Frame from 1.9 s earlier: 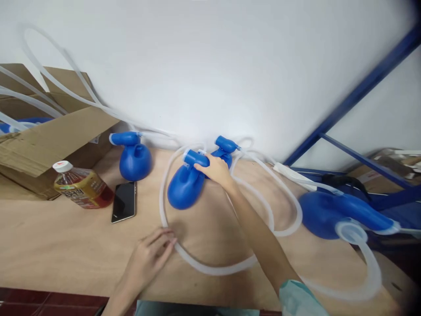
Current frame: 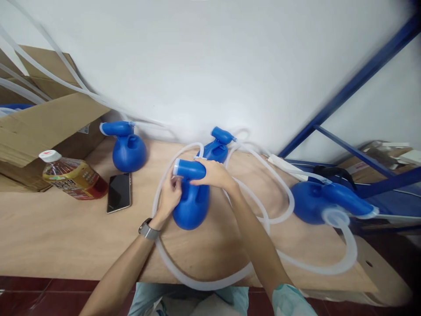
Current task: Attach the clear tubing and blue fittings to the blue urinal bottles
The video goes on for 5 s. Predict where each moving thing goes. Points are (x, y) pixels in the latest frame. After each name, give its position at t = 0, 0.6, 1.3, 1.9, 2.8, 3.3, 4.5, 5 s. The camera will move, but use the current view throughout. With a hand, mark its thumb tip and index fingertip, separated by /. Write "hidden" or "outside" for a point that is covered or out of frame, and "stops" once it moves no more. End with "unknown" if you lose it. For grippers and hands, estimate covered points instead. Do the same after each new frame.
blue funnel fitting with hook: (191, 169) (187, 169) (186, 174) (264, 212) (216, 194) (235, 198) (195, 210) (198, 208)
clear tubing with connector cap: (207, 285) (207, 285) (200, 288) (254, 275) (237, 283) (247, 280) (234, 291) (230, 288)
translucent white lid with strap: (176, 167) (172, 165) (165, 165) (195, 191) (152, 184) stops
white plastic ring: hidden hidden hidden (240, 202) (196, 192) (154, 195) (156, 183) (156, 183)
left hand: (181, 176)/(179, 165) (174, 174)/(174, 167) (155, 176)/(152, 155) (178, 187)/(194, 183) (199, 204)/(192, 199) (168, 198)/(159, 203) (191, 218)/(178, 198) (194, 217)/(182, 199)
right hand: (190, 182)/(192, 159) (184, 181)/(188, 159) (183, 189)/(196, 155) (257, 224)/(253, 198) (216, 202)/(214, 179) (234, 206)/(230, 182) (222, 200)/(210, 201) (228, 194)/(224, 209)

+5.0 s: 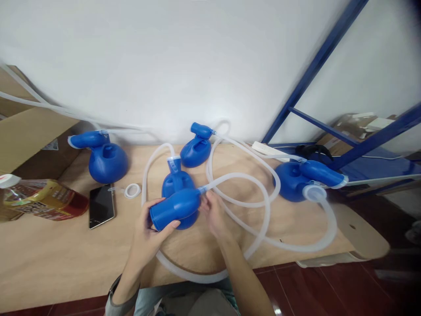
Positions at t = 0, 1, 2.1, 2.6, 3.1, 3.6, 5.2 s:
blue urinal bottle: (178, 186) (178, 186) (178, 186) (178, 186) (179, 202) (195, 211) (205, 203)
blue funnel fitting with hook: (176, 208) (174, 220) hidden (117, 190) (132, 172) (129, 176) (129, 176)
clear tubing with connector cap: (220, 277) (213, 271) (235, 247) (220, 254) (215, 246) (214, 248) (211, 250)
left hand: (175, 217)/(163, 202) (177, 229)/(163, 213) unknown
right hand: (205, 189)/(206, 204) (203, 193)/(202, 207) (215, 164)/(203, 183) (209, 159)/(195, 165) (173, 179)/(171, 167) (182, 188)/(182, 179) (190, 201)/(177, 181)

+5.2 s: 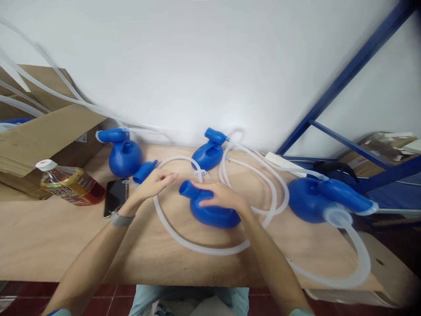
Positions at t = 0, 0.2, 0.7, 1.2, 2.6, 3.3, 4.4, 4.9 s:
blue funnel fitting with hook: (144, 172) (147, 172) (148, 171) (200, 200) (231, 209) (233, 211) (245, 182) (243, 184)
left hand: (178, 174)/(163, 185) (147, 166)/(145, 173) (149, 175)/(145, 165) (192, 212)/(201, 189) (248, 216)/(251, 199) (234, 201)/(238, 184) (142, 192)/(148, 183) (142, 187)/(145, 185)
right hand: (199, 204)/(189, 182) (200, 201)/(191, 179) (198, 200)/(191, 181) (219, 205)/(209, 168) (245, 216)/(233, 203) (241, 217)/(241, 204) (251, 178)/(250, 182) (236, 186)/(236, 179)

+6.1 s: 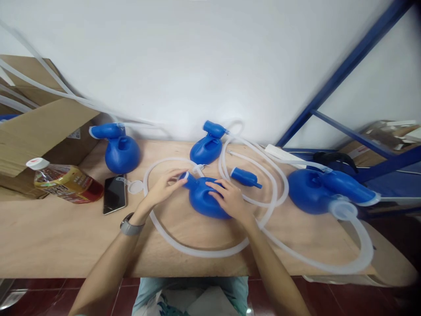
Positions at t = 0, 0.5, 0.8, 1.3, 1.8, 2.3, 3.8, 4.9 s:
blue funnel fitting with hook: (245, 177) (245, 177) (245, 177) (245, 177) (245, 177) (240, 176) (221, 207) (213, 219)
translucent white lid with strap: (136, 187) (136, 187) (136, 187) (136, 187) (135, 181) (134, 175) (199, 204) (197, 218)
left hand: (188, 179)/(189, 172) (195, 185)/(200, 177) (194, 186)/(204, 180) (188, 187)/(191, 165) (141, 189)/(142, 179) (142, 179)/(132, 171) (206, 211)/(208, 175) (206, 225)/(220, 204)
right hand: (210, 191)/(204, 182) (210, 191)/(204, 186) (210, 192)/(205, 186) (210, 193)/(204, 187) (210, 192)/(204, 186) (236, 174)/(241, 166) (228, 193)/(235, 178) (223, 206)/(219, 207)

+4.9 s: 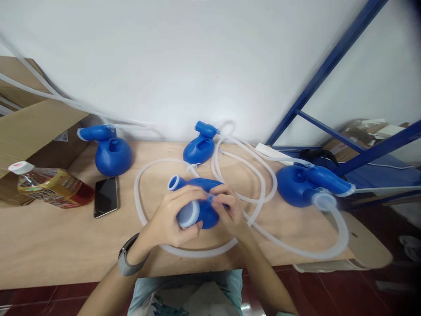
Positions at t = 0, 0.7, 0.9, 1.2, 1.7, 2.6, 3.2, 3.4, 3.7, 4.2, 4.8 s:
blue urinal bottle: (201, 187) (201, 187) (201, 187) (201, 187) (201, 187) (201, 187) (200, 198) (200, 198) (201, 197) (201, 202) (202, 206)
blue funnel fitting with hook: (203, 213) (206, 220) (210, 221) (211, 222) (218, 214) (245, 175) stops
clear tubing with connector cap: (204, 254) (204, 254) (204, 254) (204, 254) (204, 254) (202, 256) (198, 268) (195, 270) (194, 271) (196, 275) (191, 280)
translucent white lid with strap: (188, 214) (192, 216) (196, 217) (197, 208) (202, 199) (233, 172) stops
left hand: (197, 221)/(209, 200) (203, 223)/(214, 203) (204, 223)/(215, 202) (203, 221)/(207, 207) (211, 214)/(217, 194) (197, 167)/(196, 167) (172, 183)/(171, 174) (181, 186)/(175, 176) (181, 182)/(178, 173) (180, 181)/(180, 171) (184, 182)/(181, 169)
right hand: (214, 202)/(209, 203) (215, 203)/(218, 206) (218, 200)/(222, 203) (214, 201)/(218, 204) (225, 193)/(230, 196) (232, 179)/(231, 177) (210, 201)/(212, 183) (207, 206)/(212, 185) (203, 212)/(212, 186) (203, 206)/(209, 189) (190, 185)/(189, 183)

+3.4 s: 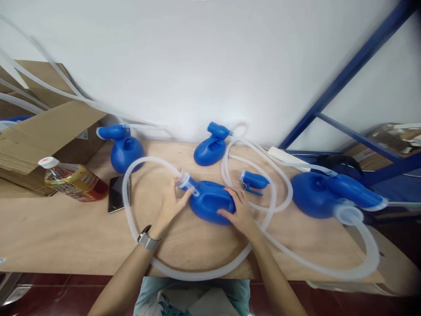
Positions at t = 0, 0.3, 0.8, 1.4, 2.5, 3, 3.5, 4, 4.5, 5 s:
blue urinal bottle: (212, 202) (213, 201) (213, 207) (215, 211) (209, 198) (185, 180) (194, 182) stops
blue funnel fitting with hook: (255, 181) (255, 181) (255, 181) (255, 181) (255, 181) (255, 181) (259, 182) (187, 162) (170, 183) (176, 188)
clear tubing with connector cap: (204, 276) (203, 278) (204, 281) (199, 286) (199, 289) (200, 295) (221, 311) (223, 306) (211, 303) (213, 306)
translucent white lid with strap: (242, 176) (242, 176) (242, 176) (242, 176) (242, 176) (242, 176) (212, 175) (158, 174) (140, 195) (143, 201)
left hand: (190, 188)/(185, 177) (191, 184)/(188, 174) (190, 182)/(190, 172) (194, 184)/(191, 170) (184, 174)/(177, 165) (167, 162)/(152, 148) (255, 189)/(256, 174) (186, 170)/(174, 151) (170, 191)/(163, 168) (175, 198)/(168, 174)
right hand: (216, 209)/(222, 188) (212, 216)/(222, 190) (212, 209)/(218, 192) (199, 187)/(198, 185) (231, 168)/(235, 160) (269, 162)/(267, 158) (304, 186)/(292, 174) (264, 167)/(255, 160) (241, 166)/(231, 159) (245, 177)/(234, 168)

